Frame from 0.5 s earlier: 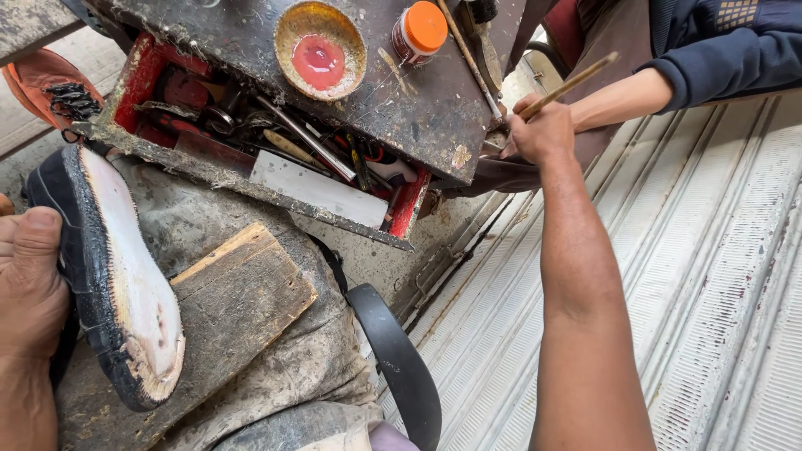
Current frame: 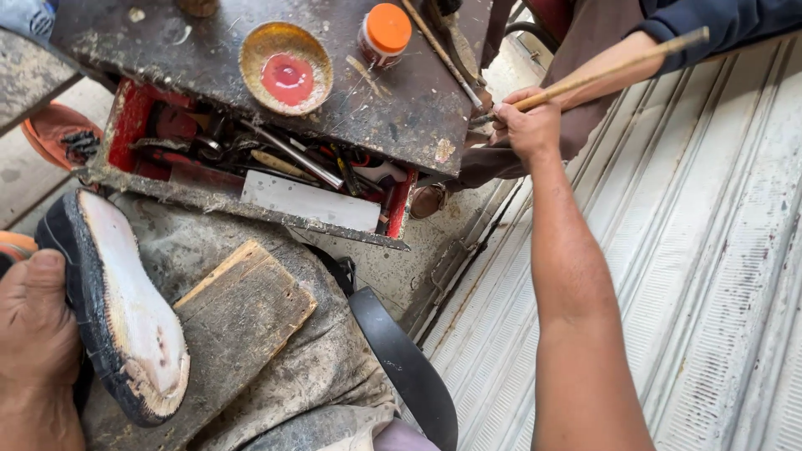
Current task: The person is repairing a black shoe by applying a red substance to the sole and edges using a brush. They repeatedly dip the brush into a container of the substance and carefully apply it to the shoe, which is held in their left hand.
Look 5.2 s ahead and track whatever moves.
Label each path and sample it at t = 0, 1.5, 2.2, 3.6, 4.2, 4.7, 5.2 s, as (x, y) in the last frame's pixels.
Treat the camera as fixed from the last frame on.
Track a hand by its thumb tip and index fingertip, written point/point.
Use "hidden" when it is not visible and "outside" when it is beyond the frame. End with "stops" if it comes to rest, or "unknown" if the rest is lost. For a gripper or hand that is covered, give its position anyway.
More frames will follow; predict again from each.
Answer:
long wooden-handled paintbrush: (570, 85) (582, 150) (527, 87) (555, 90) (602, 115) (590, 121) (586, 106)
black shoe with exposed white sole: (115, 306) (95, 300) (102, 304) stops
left hand: (49, 248)/(93, 269) (22, 247)/(58, 252) (32, 247)/(70, 244) (33, 243)/(74, 260) (40, 246)/(81, 255) (35, 244)/(76, 250) (30, 246)/(74, 264)
right hand: (497, 107)/(503, 106) (525, 117)/(529, 124) (485, 110)/(490, 106) (500, 101)/(506, 105) (536, 93)/(545, 101) (533, 95)/(539, 106) (531, 86)/(530, 96)

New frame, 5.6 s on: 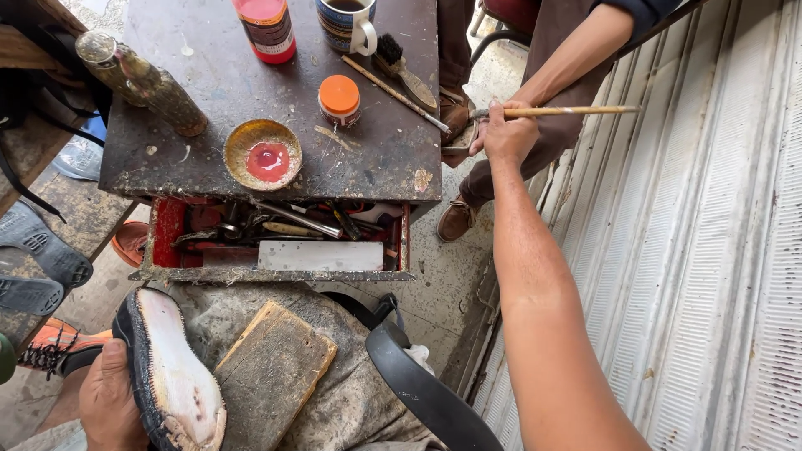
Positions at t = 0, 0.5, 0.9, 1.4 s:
long wooden-handled paintbrush: (549, 111) (533, 86) (499, 88) (563, 108)
right hand: (495, 100)/(498, 111) (483, 104)/(489, 108) (470, 100)/(474, 106) (496, 105)/(502, 111)

